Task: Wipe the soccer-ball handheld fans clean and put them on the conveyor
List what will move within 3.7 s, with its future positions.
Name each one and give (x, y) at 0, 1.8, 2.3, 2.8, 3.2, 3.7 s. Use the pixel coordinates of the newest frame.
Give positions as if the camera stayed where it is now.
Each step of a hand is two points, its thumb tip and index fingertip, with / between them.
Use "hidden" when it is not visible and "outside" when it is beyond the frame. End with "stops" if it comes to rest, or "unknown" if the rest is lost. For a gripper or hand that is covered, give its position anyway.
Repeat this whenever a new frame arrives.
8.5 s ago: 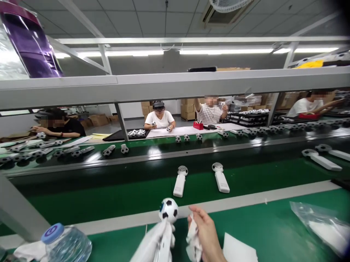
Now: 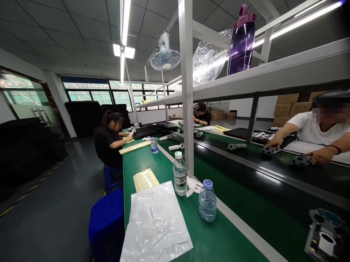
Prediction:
small blue-capped bottle: (207, 202) (207, 202) (207, 202) (228, 206) outside outside

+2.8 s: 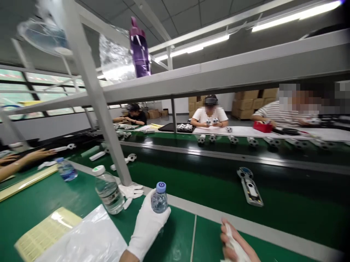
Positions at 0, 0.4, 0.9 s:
small blue-capped bottle: (160, 199) (208, 253) (208, 258)
white wiping cloth: (234, 244) (234, 260) outside
left hand: (166, 206)/(157, 191) outside/(210, 234) outside/(209, 246)
right hand: (227, 230)/(221, 221) (224, 219)/(220, 217) (222, 220)/(218, 219)

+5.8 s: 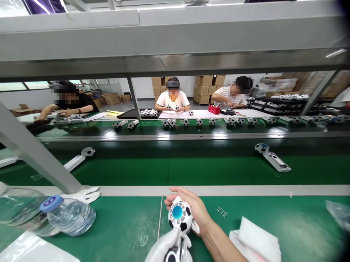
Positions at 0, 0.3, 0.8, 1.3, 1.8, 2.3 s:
soccer-ball handheld fan: (178, 231) (177, 233) (184, 236) (186, 245) (186, 251) (186, 250)
white wiping cloth: (192, 222) (198, 213) outside (267, 257) (202, 233) (195, 213)
pink-stained white wipe: (238, 242) (238, 242) (238, 242) (253, 228) outside outside
left hand: (178, 221)/(188, 247) (180, 224)/(185, 233) (189, 234)/(187, 243) (192, 243)/(190, 252) (193, 243)/(189, 252) (189, 244)/(187, 253)
right hand: (177, 190)/(171, 190) (191, 191)/(190, 189) (265, 260)/(252, 255) (266, 243)/(262, 239) (199, 228)/(199, 237) (193, 215)/(194, 223)

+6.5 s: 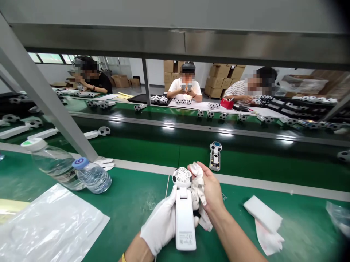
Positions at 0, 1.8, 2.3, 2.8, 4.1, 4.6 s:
soccer-ball handheld fan: (184, 209) (179, 212) (179, 213) (179, 215) (193, 203) (186, 217)
white wiping cloth: (199, 193) (206, 209) (203, 205) (191, 214) (213, 192) (180, 202)
white rectangular sponge: (263, 213) (184, 216) (183, 214) (188, 195) (253, 206) (253, 206)
right hand: (196, 170)/(197, 165) (188, 212)/(186, 217) (189, 211)/(188, 216) (193, 203)/(192, 207) (219, 163)/(213, 162) (182, 187)/(171, 185)

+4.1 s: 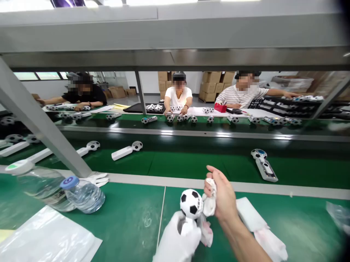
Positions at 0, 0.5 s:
soccer-ball handheld fan: (190, 215) (182, 233)
white wiping cloth: (209, 202) (175, 215)
left hand: (197, 224)/(194, 222) (178, 215)/(186, 216)
right hand: (213, 171)/(208, 169) (176, 199)/(165, 198)

